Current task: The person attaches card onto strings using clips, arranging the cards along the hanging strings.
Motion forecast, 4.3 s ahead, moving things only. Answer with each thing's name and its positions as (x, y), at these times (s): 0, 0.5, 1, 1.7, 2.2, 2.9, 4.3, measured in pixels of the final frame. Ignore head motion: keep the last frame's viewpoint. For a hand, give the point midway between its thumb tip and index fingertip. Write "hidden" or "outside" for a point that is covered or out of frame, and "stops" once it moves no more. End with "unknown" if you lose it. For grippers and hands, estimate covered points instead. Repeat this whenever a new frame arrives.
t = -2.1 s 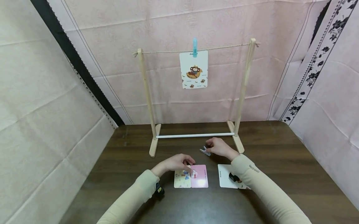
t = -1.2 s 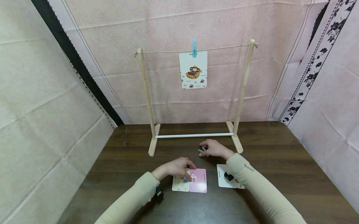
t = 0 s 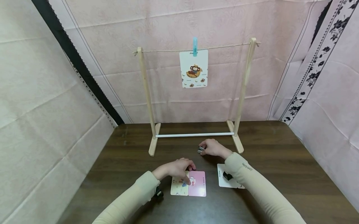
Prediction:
pink and yellow Hello Kitty card: (188, 184) (188, 182) (188, 180) (187, 175) (187, 171) (185, 165) (179, 139)
grey-blue clothespin: (201, 150) (203, 148) (207, 144) (210, 142) (213, 139) (214, 141) (214, 142)
left hand: (192, 177) (191, 176) (191, 174) (191, 169) (191, 165) (187, 157) (179, 131)
right hand: (199, 150) (200, 148) (204, 145) (209, 144) (210, 141) (212, 142) (212, 143)

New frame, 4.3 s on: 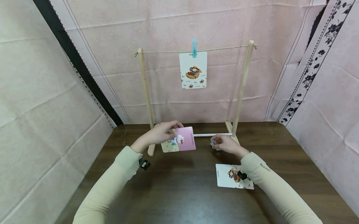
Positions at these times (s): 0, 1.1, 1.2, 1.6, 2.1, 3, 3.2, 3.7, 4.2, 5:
pink and yellow Hello Kitty card: (178, 139) (176, 130) (177, 128) (178, 118) (177, 106) (171, 94) (169, 91) (164, 86) (160, 81) (158, 77)
left hand: (178, 131) (175, 122) (175, 120) (175, 110) (172, 98) (162, 87) (159, 84) (153, 80) (148, 75) (147, 73)

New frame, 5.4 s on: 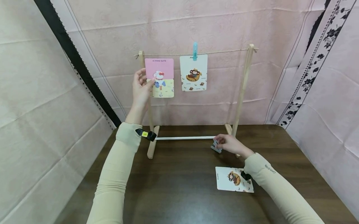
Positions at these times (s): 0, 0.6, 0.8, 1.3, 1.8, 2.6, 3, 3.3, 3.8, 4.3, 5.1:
grey-blue clothespin: (216, 142) (219, 140) (219, 138) (220, 129) (220, 119) (225, 95) (225, 84) (224, 77) (226, 65) (226, 58) (214, 45)
right hand: (214, 143) (217, 141) (217, 138) (218, 130) (218, 119) (223, 96) (223, 86) (223, 79) (224, 67) (221, 57) (211, 43)

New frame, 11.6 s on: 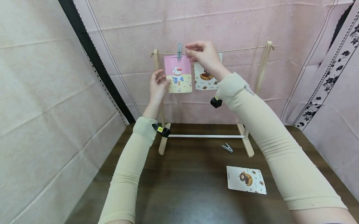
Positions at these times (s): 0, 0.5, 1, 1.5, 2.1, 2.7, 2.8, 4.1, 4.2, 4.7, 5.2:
left hand: (165, 75) (166, 79) (167, 82) (169, 89) (178, 98) (191, 111) (192, 114) (191, 141) (192, 141) (195, 141) (198, 141)
right hand: (185, 50) (195, 55) (208, 58) (222, 64) (238, 73) (243, 89) (243, 91) (248, 116) (247, 117) (247, 123) (245, 126)

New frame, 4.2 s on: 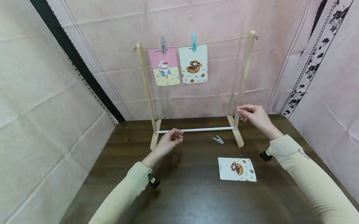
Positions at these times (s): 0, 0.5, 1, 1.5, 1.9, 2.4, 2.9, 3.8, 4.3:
left hand: (182, 137) (185, 136) (188, 136) (193, 140) (196, 141) (198, 142) (198, 143) (199, 142) (201, 141)
right hand: (235, 110) (234, 115) (234, 118) (228, 121) (230, 129) (233, 148) (240, 159) (243, 164) (243, 164)

